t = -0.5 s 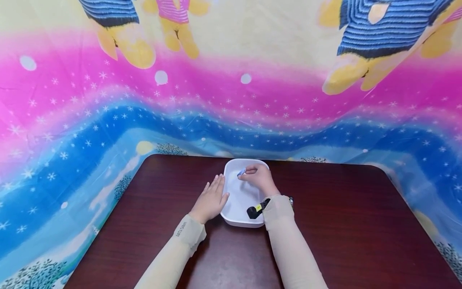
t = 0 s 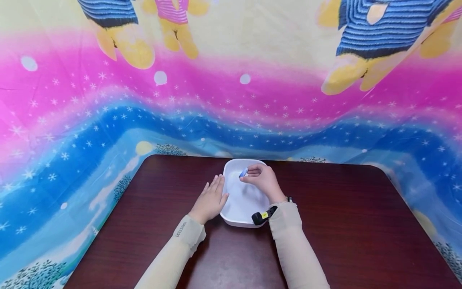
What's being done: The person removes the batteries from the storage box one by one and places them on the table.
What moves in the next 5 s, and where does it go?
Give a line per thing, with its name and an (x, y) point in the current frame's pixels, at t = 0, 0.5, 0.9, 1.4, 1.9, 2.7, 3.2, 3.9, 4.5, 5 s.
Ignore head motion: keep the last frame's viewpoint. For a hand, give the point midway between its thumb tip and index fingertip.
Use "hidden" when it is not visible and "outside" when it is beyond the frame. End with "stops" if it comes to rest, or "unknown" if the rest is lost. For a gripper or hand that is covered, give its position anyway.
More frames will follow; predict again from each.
light blue battery: (243, 173) (246, 178) (252, 179) (262, 182) (271, 185) (288, 188) (295, 191) (296, 196) (296, 201) (296, 202)
right hand: (246, 175) (249, 179) (255, 180) (266, 184) (274, 188) (291, 189) (298, 192) (299, 198) (300, 201) (299, 203)

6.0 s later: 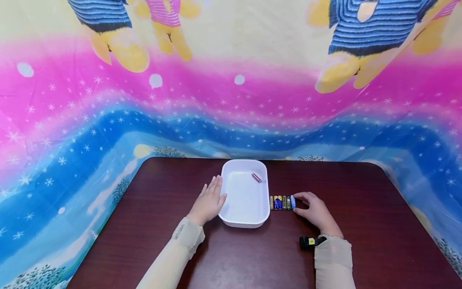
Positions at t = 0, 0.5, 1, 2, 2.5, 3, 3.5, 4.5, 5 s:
right hand: (297, 203) (297, 204) (299, 200) (295, 195) (288, 194) (279, 186) (271, 177) (257, 167) (253, 171)

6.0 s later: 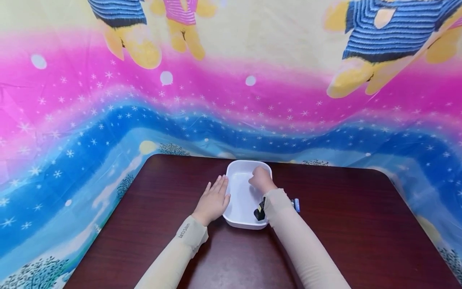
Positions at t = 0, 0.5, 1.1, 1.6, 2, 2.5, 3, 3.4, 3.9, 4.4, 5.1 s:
red battery: hidden hidden (252, 190) (245, 191) (246, 191) (245, 192) (244, 191) (243, 191) (242, 190) (241, 187) (239, 184)
right hand: (257, 180) (256, 184) (253, 184) (245, 191) (246, 194) (249, 193) (247, 193) (246, 194) (244, 193) (243, 191) (241, 187)

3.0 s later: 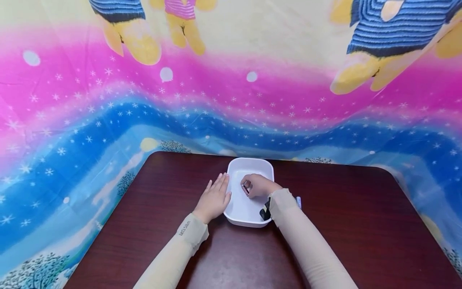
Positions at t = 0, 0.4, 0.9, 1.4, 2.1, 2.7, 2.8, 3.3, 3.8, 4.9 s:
red battery: (245, 189) (245, 189) (244, 188) (242, 186) (240, 182) (241, 178) (242, 178) (246, 177) (254, 177) (280, 183)
right hand: (248, 191) (247, 192) (245, 191) (244, 189) (242, 185) (243, 180) (243, 179) (248, 178) (255, 179) (284, 185)

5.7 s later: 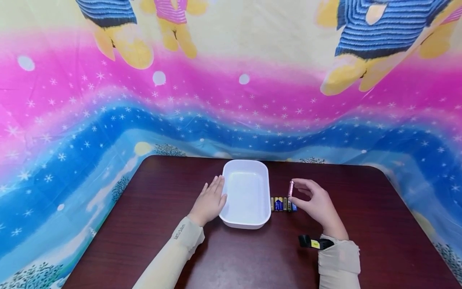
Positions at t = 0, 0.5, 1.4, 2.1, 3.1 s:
red battery: (291, 189) (297, 192) (301, 200) (300, 202) (299, 204)
right hand: (294, 189) (300, 193) (303, 201) stops

